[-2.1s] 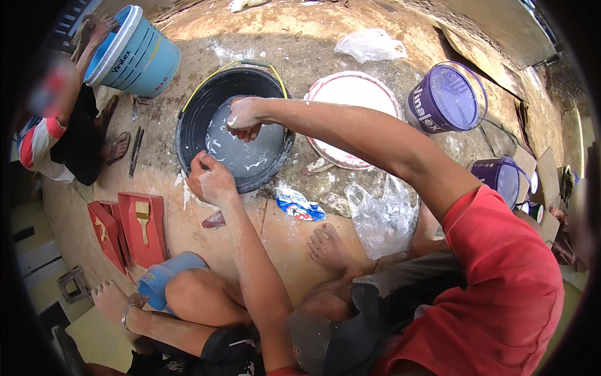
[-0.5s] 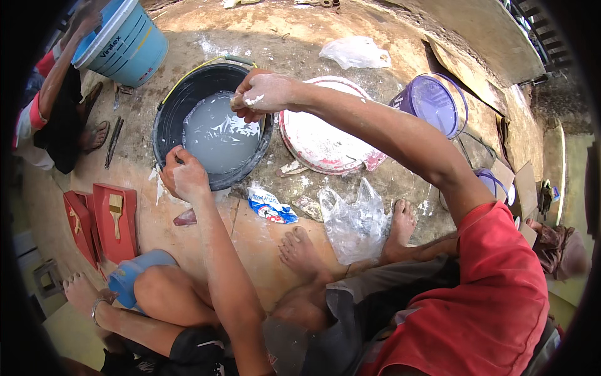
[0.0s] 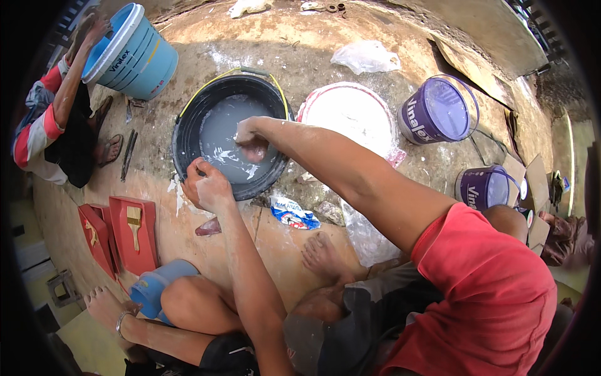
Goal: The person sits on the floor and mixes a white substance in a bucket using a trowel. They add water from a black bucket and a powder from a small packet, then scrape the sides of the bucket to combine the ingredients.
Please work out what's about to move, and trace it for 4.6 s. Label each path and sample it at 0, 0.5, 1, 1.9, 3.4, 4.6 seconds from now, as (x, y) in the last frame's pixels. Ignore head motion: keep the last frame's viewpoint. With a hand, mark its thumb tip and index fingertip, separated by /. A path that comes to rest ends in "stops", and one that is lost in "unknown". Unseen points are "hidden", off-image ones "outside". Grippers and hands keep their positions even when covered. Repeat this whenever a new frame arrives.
red plastic trowel: (396, 157) (396, 157) (396, 157) (396, 157) (396, 157) (370, 155)
right hand: (237, 146)/(242, 152) (319, 122)/(336, 132) (297, 102)/(305, 107) (227, 141)/(239, 149) (228, 137)/(239, 144) (387, 153)/(386, 147)

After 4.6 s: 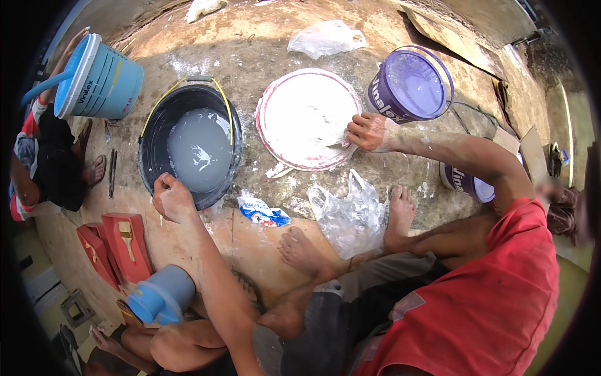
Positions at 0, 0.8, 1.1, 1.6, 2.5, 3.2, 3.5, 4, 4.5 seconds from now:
red plastic trowel: (340, 143) (322, 96) (340, 108) (312, 112) (293, 108) (295, 106) (312, 130) (308, 120) (314, 127)
left hand: (167, 173)/(168, 174) (168, 172)/(168, 173) (168, 174)/(168, 175) (169, 172)/(169, 172) (168, 173)/(168, 173) (168, 173)/(168, 173) (168, 175)/(168, 175) (170, 173)/(169, 174) (185, 164)/(183, 166)
right hand: (362, 138)/(360, 133) (340, 98)/(340, 93) (337, 104)/(344, 103) (314, 105)/(319, 103) (313, 109)/(309, 104) (317, 106)/(310, 102) (333, 128)/(325, 122) (332, 122)/(328, 115) (342, 133)/(333, 126)

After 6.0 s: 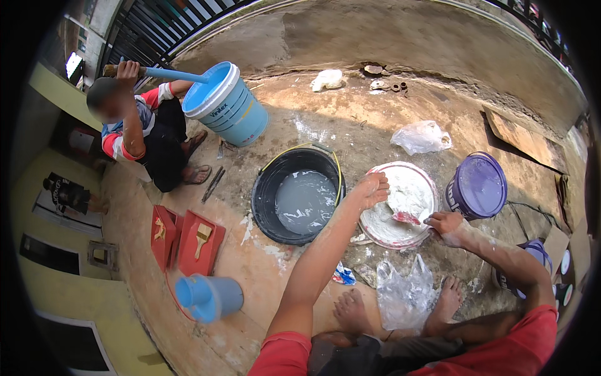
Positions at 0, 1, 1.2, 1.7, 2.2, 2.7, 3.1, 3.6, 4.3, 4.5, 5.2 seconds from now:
small blue and white packet: (344, 275) (344, 275) (344, 275) (344, 275) (344, 275) (344, 275) (344, 275) (344, 275) (344, 275) (344, 275) (342, 262)
left hand: (386, 172)/(392, 178) (336, 165)/(340, 174) (346, 165)/(354, 175) (387, 174)/(394, 184) (312, 192)/(312, 195) (339, 165)/(342, 172) (384, 185)/(390, 192) (291, 187)/(296, 192) (387, 183)/(390, 185) (400, 212)/(401, 208) (349, 256)/(327, 252)

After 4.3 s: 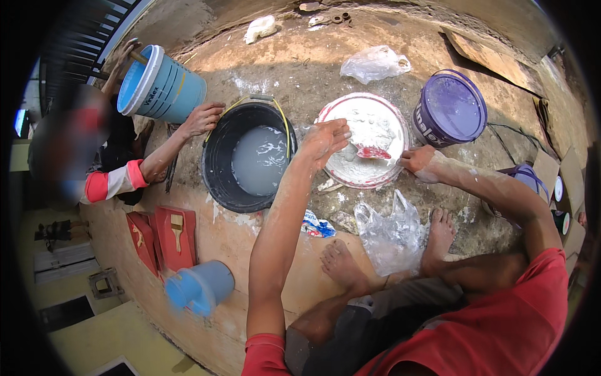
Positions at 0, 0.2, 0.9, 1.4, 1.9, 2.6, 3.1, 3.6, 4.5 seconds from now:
small blue and white packet: (318, 226) (318, 226) (312, 220) (320, 227) (305, 208) (329, 168) (333, 164) (335, 151) (327, 154)
left hand: (336, 124)/(341, 125) (360, 152)/(361, 147) (319, 211)/(295, 213) (307, 231)/(309, 210) (310, 214)/(307, 205) (327, 152)/(322, 172) (335, 144)/(326, 154) (334, 134)/(311, 155) (336, 158)/(329, 149)

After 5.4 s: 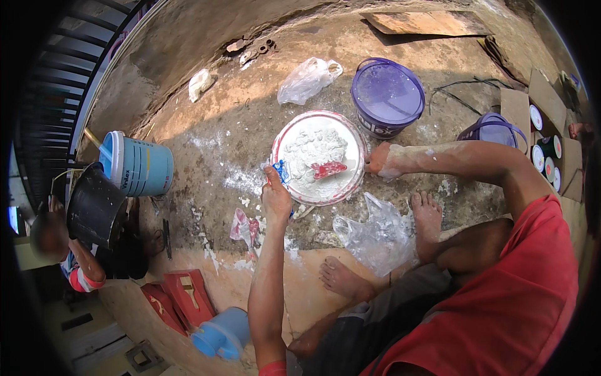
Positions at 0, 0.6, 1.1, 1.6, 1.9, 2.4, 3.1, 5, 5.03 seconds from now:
small blue and white packet: (279, 172) (280, 170) (280, 166) (280, 160) (281, 156) stops
left hand: (268, 165)/(279, 189) (275, 164)/(272, 182) (276, 156)/(275, 163) (277, 146)/(271, 161) (278, 144)/(272, 155) (284, 141)/(275, 150) (297, 158)/(279, 147) (280, 149)/(285, 155) (280, 150)/(285, 154)

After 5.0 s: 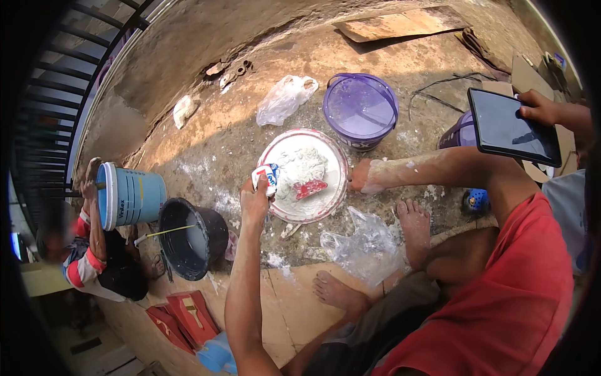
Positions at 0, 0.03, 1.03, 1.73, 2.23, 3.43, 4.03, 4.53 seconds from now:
left hand: (257, 174)/(265, 179) (258, 176)/(264, 178) (263, 169)/(259, 182) (265, 171)/(257, 175) (268, 168)/(262, 171) (271, 170)/(263, 172) (272, 175)/(259, 169) (280, 177)/(271, 179)

